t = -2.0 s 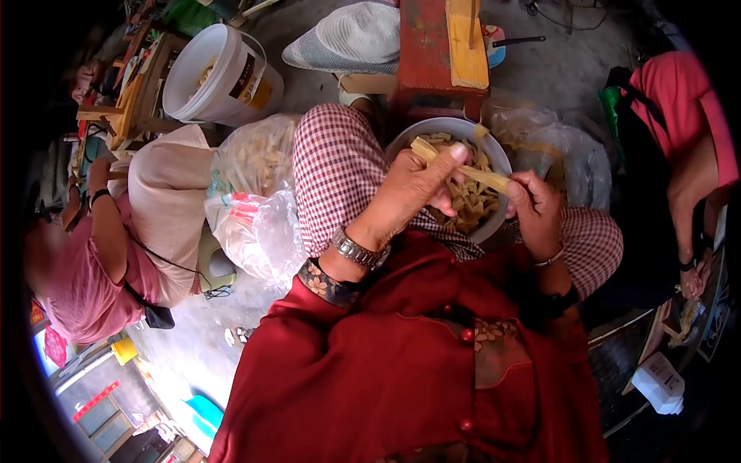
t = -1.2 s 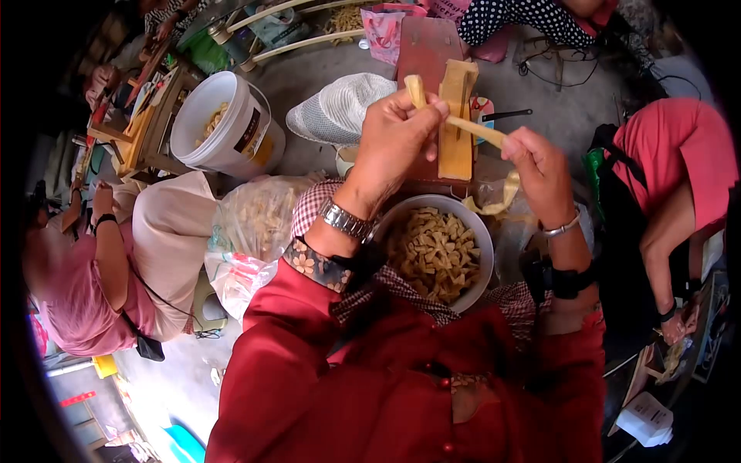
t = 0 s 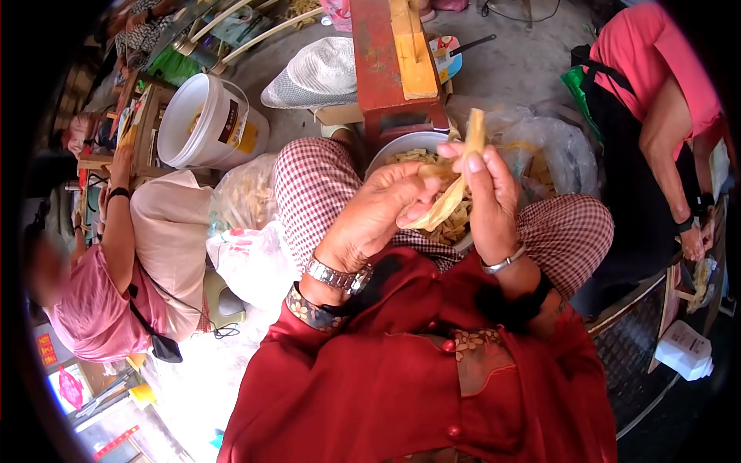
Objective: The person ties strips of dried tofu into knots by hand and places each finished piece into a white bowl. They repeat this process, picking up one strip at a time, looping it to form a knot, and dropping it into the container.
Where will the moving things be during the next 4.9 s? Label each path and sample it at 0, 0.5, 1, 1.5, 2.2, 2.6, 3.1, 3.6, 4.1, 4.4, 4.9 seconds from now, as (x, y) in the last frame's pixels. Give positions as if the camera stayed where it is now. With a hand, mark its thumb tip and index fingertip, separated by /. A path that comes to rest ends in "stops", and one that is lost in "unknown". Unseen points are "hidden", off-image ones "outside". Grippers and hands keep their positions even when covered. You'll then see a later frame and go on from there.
long dried tofu strip: (452, 197) (410, 194) (425, 210) (441, 196) (399, 161) (411, 31) (441, 129) (411, 183) (417, 201) (413, 215) (435, 216)
left hand: (432, 176)/(432, 194) (420, 201)/(415, 186) (438, 184)/(450, 161) (378, 152)/(422, 167) (361, 132)/(367, 136) (374, 18)/(379, 26) (397, 120)/(395, 143) (421, 163)/(430, 176) (414, 187)/(406, 178) (418, 189)/(426, 163) (434, 192)/(444, 184)
right hand: (472, 153)/(454, 161) (433, 181)/(432, 195) (438, 181)/(432, 174) (491, 183)/(491, 197) (436, 177)/(445, 190) (447, 32)/(456, 42) (453, 140)/(456, 147) (420, 200)/(413, 209) (424, 171)/(421, 195) (433, 193)/(432, 197) (448, 170)/(439, 169)

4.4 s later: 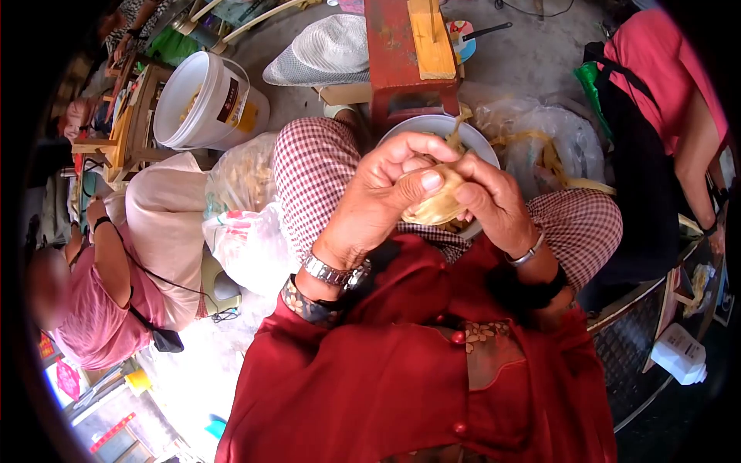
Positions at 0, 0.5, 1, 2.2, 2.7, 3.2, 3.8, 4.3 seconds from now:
long dried tofu strip: (434, 204) (452, 205) (468, 176) (453, 38) (395, 224) (472, 198) (449, 201) (459, 210)
left hand: (442, 177)/(451, 149) (454, 180)/(463, 172) (399, 130)/(441, 142) (412, 16)/(408, 26) (441, 162)/(447, 185) (467, 179)/(474, 187) (460, 179)/(455, 166) (458, 172)/(475, 163)
right hand: (457, 182)/(452, 185) (469, 158)/(458, 155) (515, 177)/(510, 186) (473, 46)/(482, 58) (420, 225)/(420, 219) (509, 156)/(483, 144) (467, 188)/(465, 184) (476, 167)/(471, 151)

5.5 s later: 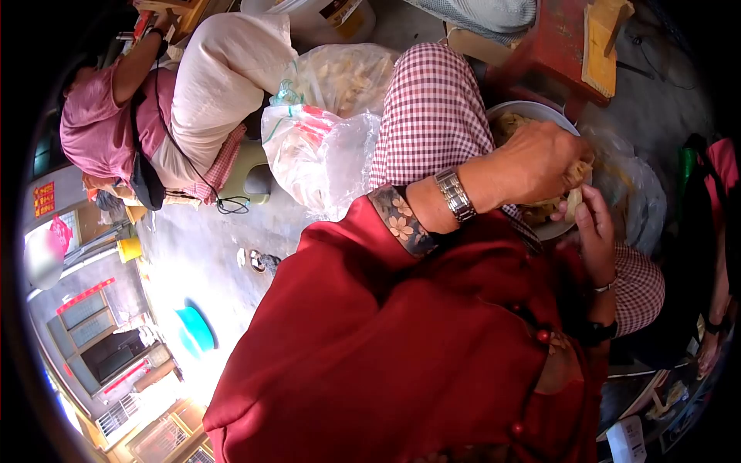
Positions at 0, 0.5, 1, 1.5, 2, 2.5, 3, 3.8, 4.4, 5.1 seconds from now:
long dried tofu strip: (575, 191) (593, 195) (648, 85) (620, 53) (536, 188) (600, 207) (589, 207) (594, 234) (573, 189) (584, 146)
left hand: (576, 175)/(578, 160) (580, 187)/(588, 176) (635, 51)/(633, 56) (593, 15)/(586, 16) (584, 156)/(568, 185) (589, 203)/(591, 202) (584, 202)/(592, 193) (601, 192)/(602, 210) (591, 144)/(596, 178) (573, 109)/(569, 111)
right hand: (580, 203)/(575, 184) (590, 213)/(589, 198) (667, 108)/(664, 127) (628, 60)/(631, 77) (569, 200)/(565, 192) (640, 184)/(622, 175) (603, 209)/(588, 207) (632, 207)/(618, 175) (582, 214)/(575, 204) (606, 177)/(601, 196)

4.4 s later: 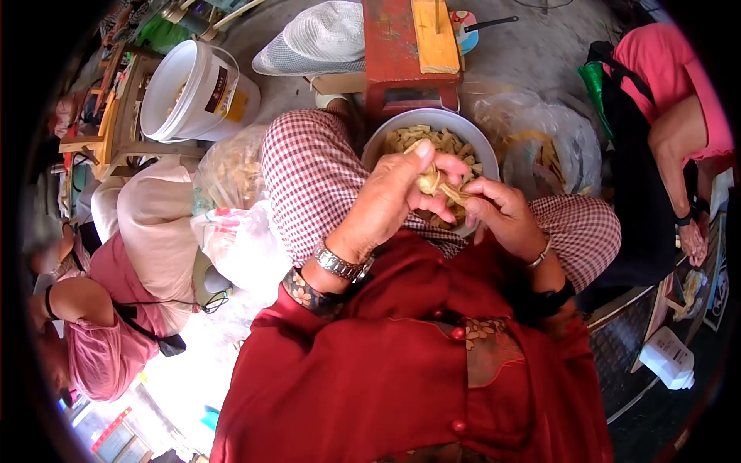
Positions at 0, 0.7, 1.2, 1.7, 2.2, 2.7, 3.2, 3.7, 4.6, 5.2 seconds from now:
long dried tofu strip: (442, 189) (429, 146) outside (422, 166) (450, 177) (442, 211) (473, 229) (473, 224) (437, 195) (442, 24)
left hand: (426, 144)/(460, 167) (402, 118)/(400, 122) outside (425, 141)/(420, 145) (435, 158)/(439, 179) (435, 220)/(447, 208) (465, 239)/(486, 199) (466, 197)/(491, 206) (429, 168)/(433, 174) (404, 2)/(408, 8)
right hand: (468, 205)/(461, 197) (464, 162)/(474, 180) (473, 3)/(484, 15) (435, 182)/(451, 178) (450, 211)/(452, 214) (449, 195)/(445, 207) (486, 216)/(476, 214) (493, 194)/(493, 171) (459, 202)/(457, 200) (487, 35)/(493, 48)

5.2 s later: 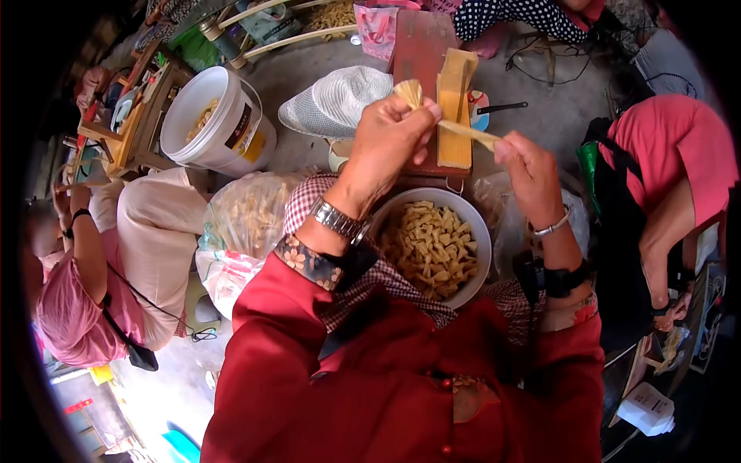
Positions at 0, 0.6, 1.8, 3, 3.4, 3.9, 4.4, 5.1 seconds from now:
long dried tofu strip: (465, 131) (467, 207) (476, 302) (482, 291) (471, 256) (458, 155) (485, 147) (455, 292)
left hand: (439, 107)/(440, 112) (436, 193)/(430, 196) (485, 323)/(488, 318) (453, 256)/(481, 278) (464, 238)/(463, 246) (427, 127)/(433, 132) (441, 113)/(436, 119) (484, 232)/(489, 255)
right hand: (501, 144)/(503, 154) (478, 223)/(473, 234) (483, 299)/(476, 314) (504, 289)/(507, 284) (480, 271)/(481, 265) (492, 170)/(495, 179) (496, 156)/(494, 164) (395, 369)/(409, 355)

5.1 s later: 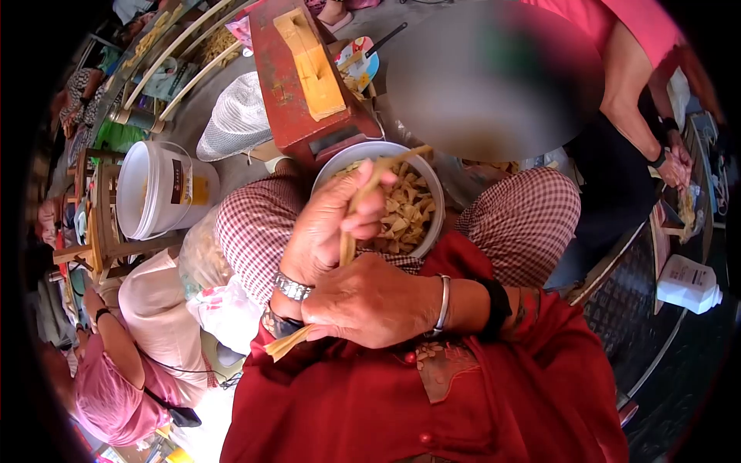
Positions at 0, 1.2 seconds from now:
long dried tofu strip: (348, 237) (367, 258)
left hand: (362, 161)/(385, 182) (356, 265)/(363, 208)
right hand: (315, 340)/(325, 320) (374, 234)/(373, 234)

